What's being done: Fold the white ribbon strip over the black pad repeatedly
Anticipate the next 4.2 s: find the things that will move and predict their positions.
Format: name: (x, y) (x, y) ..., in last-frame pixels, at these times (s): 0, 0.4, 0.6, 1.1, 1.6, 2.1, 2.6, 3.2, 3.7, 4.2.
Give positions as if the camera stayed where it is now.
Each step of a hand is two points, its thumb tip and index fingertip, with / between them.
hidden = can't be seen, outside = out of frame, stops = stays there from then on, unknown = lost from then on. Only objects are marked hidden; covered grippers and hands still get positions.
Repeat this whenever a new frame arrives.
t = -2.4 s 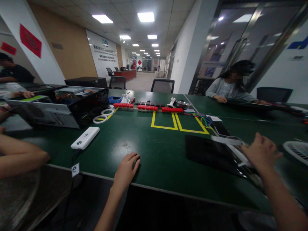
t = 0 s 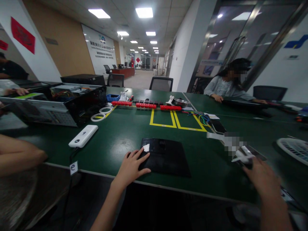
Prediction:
black rectangular pad: (165, 157) (165, 152) (165, 152) (165, 152) (165, 152) (165, 152) (165, 152) (164, 153) (195, 149) (209, 149)
white ribbon strip: (245, 157) (249, 152) (237, 141) (170, 156) (164, 156) (164, 156) (165, 157) (165, 157) (200, 153) (210, 150)
left hand: (149, 169)/(150, 154) (150, 165)/(151, 151) (150, 165)/(151, 151) (145, 158)/(150, 151) (158, 174)/(160, 158) (163, 180)/(164, 160) (162, 177)/(164, 160) (138, 154)/(142, 150) stops
right hand: (244, 163)/(247, 156) (266, 160)/(263, 155) (253, 151)/(250, 142) (180, 159)/(167, 154) (169, 160)/(160, 155) (173, 167)/(159, 155) (170, 165)/(160, 156) (147, 168)/(140, 155) (183, 158)/(178, 142) (200, 149)/(195, 143)

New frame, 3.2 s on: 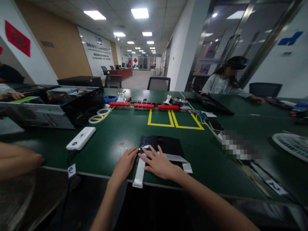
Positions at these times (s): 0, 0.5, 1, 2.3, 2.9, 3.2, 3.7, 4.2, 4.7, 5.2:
black rectangular pad: (161, 152) (192, 147) (205, 146) (187, 147) (160, 154) (161, 154) stops
white ribbon strip: (162, 156) (196, 150) (206, 147) (227, 142) (227, 142) (227, 142) (228, 143) (196, 138) (162, 156) (161, 156)
right hand: (144, 168)/(138, 154) (181, 156)/(175, 141) (197, 147)/(192, 141) (185, 149)/(185, 139) (157, 158)/(158, 147) (183, 150)/(182, 138) (232, 151)/(227, 146) (204, 147)/(194, 138) (167, 158)/(159, 155) (164, 159)/(156, 156)

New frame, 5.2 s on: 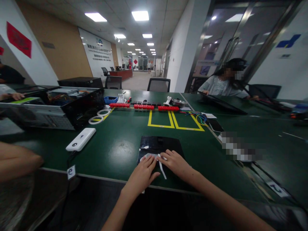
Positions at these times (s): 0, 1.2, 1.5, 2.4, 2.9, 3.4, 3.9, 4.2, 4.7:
black rectangular pad: (162, 153) (162, 153) (162, 153) (176, 151) (204, 150) (208, 151) stops
white ribbon strip: (161, 158) (162, 159) (161, 160) (180, 157) (208, 155) (213, 156) (213, 156) (231, 146) (228, 138)
left hand: (158, 173)/(158, 159) (162, 178)/(162, 162) (149, 161)/(151, 155) (137, 155)/(141, 151) stops
right hand: (165, 161)/(157, 158) (166, 172)/(159, 158) (171, 164)/(161, 151) (168, 163)/(162, 148) (198, 161)/(190, 144) (210, 159)/(199, 147) (230, 167)/(216, 155) (239, 148)/(232, 144) (234, 143)/(233, 142)

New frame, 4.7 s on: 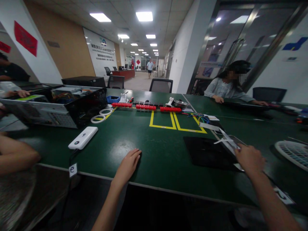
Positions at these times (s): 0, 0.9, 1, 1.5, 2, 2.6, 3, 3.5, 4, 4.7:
black rectangular pad: (211, 153) (177, 156) (170, 156) (165, 156) stops
white ribbon strip: (231, 142) (230, 142) (230, 142) (230, 142) (231, 140) (199, 129) (165, 156) (165, 158) stops
left hand: (139, 155)/(142, 152) (142, 159)/(143, 152) (145, 164)/(146, 152) (146, 169)/(148, 156) (147, 169)/(148, 155) (136, 153)/(139, 145) (143, 160)/(146, 155) (157, 176)/(161, 161) (165, 186)/(164, 161) (160, 171)/(164, 160)
right hand: (237, 147)/(237, 145) (170, 154)/(171, 146) (164, 154)/(165, 146) (187, 138)/(189, 134) (233, 144)/(229, 147) (216, 140)/(209, 131) (183, 160)/(171, 157) (176, 165)/(168, 160) (175, 167)/(167, 162) (173, 170)/(165, 159)

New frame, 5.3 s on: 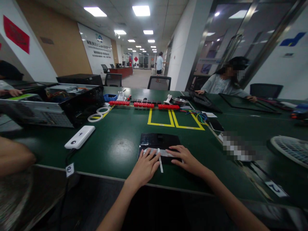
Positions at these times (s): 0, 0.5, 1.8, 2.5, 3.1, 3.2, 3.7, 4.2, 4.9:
black rectangular pad: (161, 149) (161, 150) (197, 150) (209, 150) (209, 150) (209, 150) (209, 150) (191, 150) (172, 152)
white ribbon strip: (162, 153) (163, 152) (199, 153) (215, 147) (237, 139) (238, 138) (216, 142) stops
left hand: (159, 163)/(162, 153) (132, 154)/(135, 150) (133, 155)/(135, 151) stops
right hand: (172, 160)/(166, 150) (201, 163)/(196, 159) (194, 159)/(189, 146) unknown

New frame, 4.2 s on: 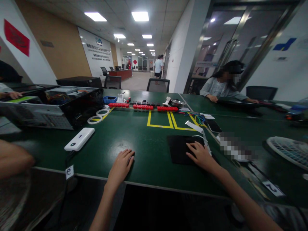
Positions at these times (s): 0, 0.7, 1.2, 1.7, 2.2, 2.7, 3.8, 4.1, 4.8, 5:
black rectangular pad: (190, 151) (171, 154) (161, 154) (154, 153) stops
white ribbon strip: (206, 142) (206, 142) (206, 142) (206, 142) (211, 140) hidden (151, 154) stops
left hand: (133, 157)/(135, 152) (133, 157)/(135, 152) (139, 165)/(138, 153) (138, 165)/(137, 152) (139, 164)/(137, 151) (118, 156)/(132, 151) (155, 178)/(154, 160) (157, 179)/(155, 161) (152, 171)/(152, 155) (140, 160)/(142, 150)
right hand: (187, 152)/(186, 144) (189, 154)/(190, 145) (180, 161)/(181, 153) (182, 154)/(182, 148) (215, 145)/(212, 143) (169, 164)/(160, 160) (161, 163)/(154, 159) (165, 165)/(155, 159) (165, 170)/(156, 159) (164, 164)/(156, 155)

